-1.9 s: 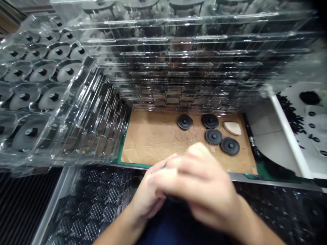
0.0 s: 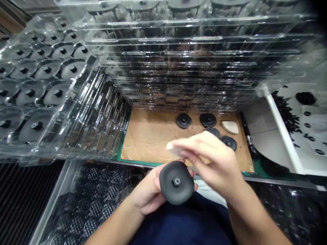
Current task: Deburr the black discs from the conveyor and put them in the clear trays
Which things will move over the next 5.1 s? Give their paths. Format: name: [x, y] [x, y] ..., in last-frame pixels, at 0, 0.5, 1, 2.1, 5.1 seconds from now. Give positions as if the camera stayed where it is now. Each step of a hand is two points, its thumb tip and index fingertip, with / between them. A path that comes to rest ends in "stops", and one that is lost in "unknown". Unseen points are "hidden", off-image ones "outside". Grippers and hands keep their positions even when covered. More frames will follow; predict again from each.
black plastic disc: hidden [166, 174] [174, 170] [168, 199] hidden
right hand: [182, 155]/[168, 153] [183, 153]/[177, 150] [186, 163]/[178, 161] [174, 210]/[176, 205] [215, 182]/[211, 162]

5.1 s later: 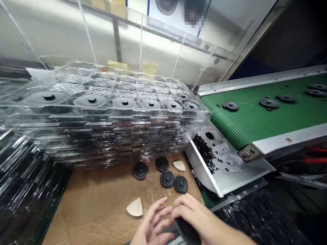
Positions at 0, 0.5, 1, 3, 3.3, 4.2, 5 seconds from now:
black plastic disc: [187, 231] outside outside hidden outside [123, 238] outside
white wedge-shaped sanding pad: [135, 208] [135, 208] [135, 210] outside [143, 219] hidden outside
right hand: outside/[169, 225] outside/[124, 228] [137, 211]/[133, 202] outside [143, 214]/[137, 212] [143, 220]/[139, 220] outside

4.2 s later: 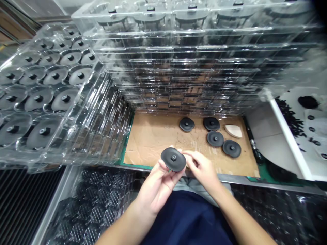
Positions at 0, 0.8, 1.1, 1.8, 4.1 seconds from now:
black plastic disc: [173, 159] [179, 174] [180, 166] [173, 161] [193, 189]
white wedge-shaped sanding pad: hidden [176, 162] [197, 171] [191, 171] [198, 144]
left hand: [166, 155]/[171, 149] [184, 170]/[183, 153] [181, 176]/[177, 149] [162, 163]/[171, 147] [188, 184]/[199, 167]
right hand: [187, 157]/[182, 156] [182, 173]/[170, 169] [199, 175]/[189, 170] [192, 169]/[186, 164] [200, 151]/[190, 138]

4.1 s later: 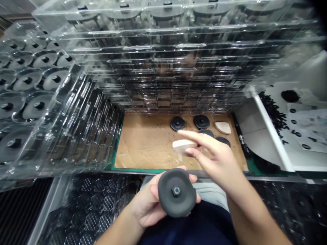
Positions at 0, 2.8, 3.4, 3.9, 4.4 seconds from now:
black plastic disc: [177, 193] [159, 172] [159, 174] [164, 180] [164, 182]
white wedge-shaped sanding pad: [183, 146] [164, 187] [169, 176] [173, 169] [146, 165]
left hand: [170, 189]/[185, 169] [156, 186]/[163, 152] [155, 181]/[161, 154] [163, 183]/[176, 163] [152, 183]/[170, 166]
right hand: [186, 152]/[176, 140] [171, 184]/[159, 177] [182, 170]/[177, 168] [176, 164]/[159, 170] [164, 169]/[150, 173]

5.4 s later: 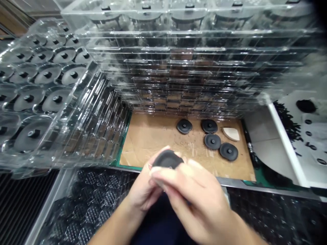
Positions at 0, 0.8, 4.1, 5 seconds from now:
black plastic disc: [168, 163] [169, 170] hidden [111, 179]
black plastic disc: hidden hidden outside [157, 161]
white wedge-shaped sanding pad: [157, 180] hidden [178, 152] [178, 152]
left hand: [161, 180]/[173, 149] [171, 188]/[153, 147] unknown
right hand: [173, 181]/[157, 172] [185, 163]/[182, 158] outside/[306, 158] [180, 166]/[171, 177]

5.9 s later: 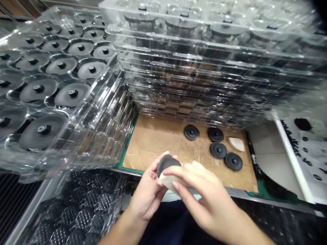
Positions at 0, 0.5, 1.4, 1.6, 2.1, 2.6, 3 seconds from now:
black plastic disc: [168, 165] [177, 158] [188, 175] [190, 173] [185, 162] [172, 156] [175, 157]
white wedge-shaped sanding pad: [171, 182] [179, 176] [192, 166] [194, 185] [208, 162] [195, 162] [200, 159]
left hand: [176, 175]/[171, 154] [181, 164]/[171, 140] [193, 173]/[188, 152] [194, 179]/[189, 153] [183, 166]/[179, 147] [173, 156]/[163, 142] [178, 161]/[168, 144]
right hand: [170, 179]/[158, 170] [185, 197]/[169, 193] [198, 173]/[183, 166] [205, 183]/[190, 176] [209, 176]/[197, 169] [193, 164]/[192, 156] [198, 164]/[194, 157]

